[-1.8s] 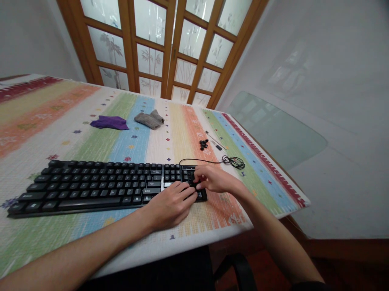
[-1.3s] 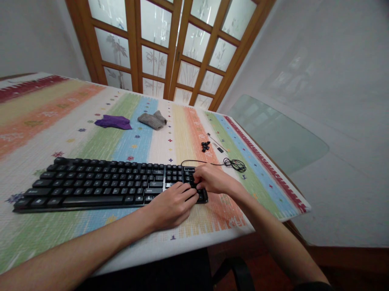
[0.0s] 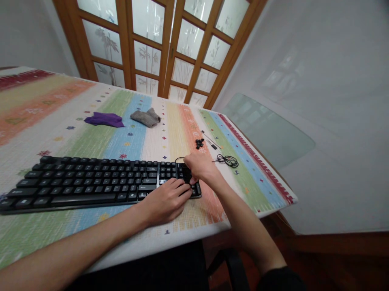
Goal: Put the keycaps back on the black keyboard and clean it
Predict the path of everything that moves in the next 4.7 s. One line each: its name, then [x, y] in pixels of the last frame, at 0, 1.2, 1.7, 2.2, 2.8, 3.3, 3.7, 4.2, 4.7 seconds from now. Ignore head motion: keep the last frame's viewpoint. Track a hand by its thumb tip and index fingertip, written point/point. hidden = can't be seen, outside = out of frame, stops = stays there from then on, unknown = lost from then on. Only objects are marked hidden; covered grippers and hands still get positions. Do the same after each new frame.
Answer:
black keycap: hidden hidden hidden [201, 130] [191, 158] [185, 170] stops
right hand: [193, 180]/[189, 170] [195, 141]/[198, 141] [196, 140]/[198, 143] [201, 127]/[201, 133] [192, 156]/[192, 163] [186, 169]/[184, 171] stops

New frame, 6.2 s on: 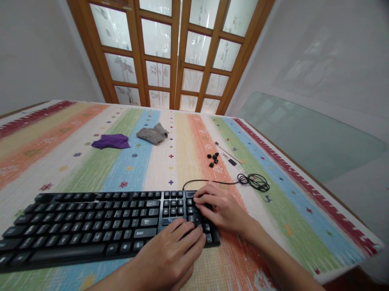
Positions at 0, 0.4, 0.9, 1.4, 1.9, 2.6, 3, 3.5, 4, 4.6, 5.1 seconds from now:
black keycap: [214, 158] [214, 158] [214, 158] [214, 158] [214, 157] [205, 180] [199, 206] stops
left hand: [195, 257]/[208, 240] [195, 252]/[205, 240] [194, 251]/[205, 239] [196, 256]/[204, 239] [195, 259]/[207, 241] [194, 257]/[207, 242] [194, 257]/[208, 242] [195, 258]/[208, 242] [194, 257]/[207, 242] [194, 253]/[205, 240] [193, 249]/[203, 239]
right hand: [198, 203]/[195, 209] [197, 206]/[195, 213] [199, 196]/[201, 202] [216, 154]/[212, 154] [214, 156]/[213, 160] [206, 178]/[206, 178] [199, 206]/[199, 206] [198, 204]/[202, 209] [199, 205]/[197, 205] [201, 204]/[196, 201] [203, 205]/[197, 203]

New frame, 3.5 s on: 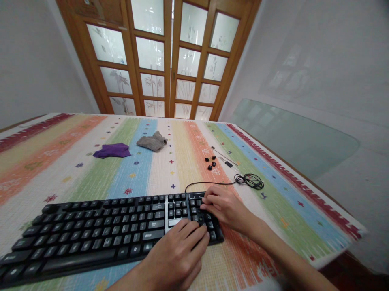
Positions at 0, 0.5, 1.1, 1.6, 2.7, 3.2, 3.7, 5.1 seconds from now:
black keycap: [214, 158] [214, 158] [214, 158] [214, 158] [214, 158] [214, 158] [214, 158] [210, 191]
left hand: [202, 254]/[213, 238] [201, 254]/[212, 238] [200, 251]/[210, 237] [200, 247]/[208, 236] [204, 237]/[207, 236] [203, 238]/[207, 237] unknown
right hand: [201, 205]/[204, 209] [202, 205]/[200, 205] [203, 204]/[198, 202] [205, 205]/[200, 203] [201, 202]/[208, 207] [198, 203]/[203, 200] [201, 203]/[206, 199] [208, 196]/[206, 189]

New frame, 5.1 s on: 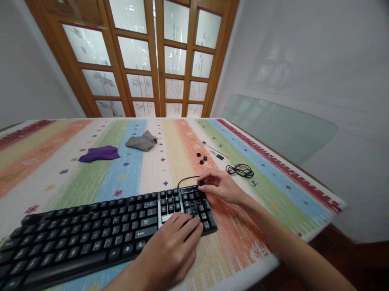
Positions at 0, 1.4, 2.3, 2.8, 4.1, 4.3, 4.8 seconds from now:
black keycap: [201, 184] [202, 193] [202, 191] [202, 191] [200, 193] stops
right hand: [199, 188]/[198, 182] [203, 198]/[201, 195] [200, 192]/[204, 193] [201, 190]/[203, 194] [199, 191]/[204, 193] [199, 192]/[204, 193] [197, 193]/[205, 190]

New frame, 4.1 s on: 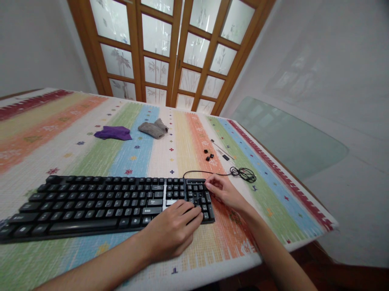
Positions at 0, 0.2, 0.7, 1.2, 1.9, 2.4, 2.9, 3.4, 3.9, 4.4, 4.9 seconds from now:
black keycap: [208, 158] [208, 158] [208, 158] [208, 158] [208, 159] [205, 175] [201, 195] [200, 195] [200, 195] [199, 196] hidden
right hand: [204, 184]/[207, 187] [204, 185]/[207, 187] [202, 186]/[208, 185] [214, 159]/[208, 153] [209, 155]/[209, 155] [206, 176]/[204, 174] [203, 193]/[199, 197] [204, 194]/[198, 196] [203, 193]/[200, 198] [200, 208]/[195, 199] [210, 165]/[207, 163]

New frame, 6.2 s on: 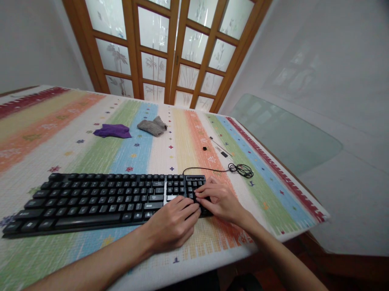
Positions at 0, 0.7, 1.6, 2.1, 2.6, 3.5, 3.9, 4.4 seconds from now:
black keycap: [205, 149] [205, 149] [204, 180] [203, 191] [197, 190] stops
left hand: [195, 221]/[202, 215] [195, 217]/[202, 203] stops
right hand: [198, 197]/[195, 202] [206, 162]/[202, 157] [204, 183]/[200, 179] [202, 194]/[198, 188] [199, 190]/[194, 191] [198, 186]/[194, 191] [200, 186]/[194, 192] [197, 190]/[193, 192]

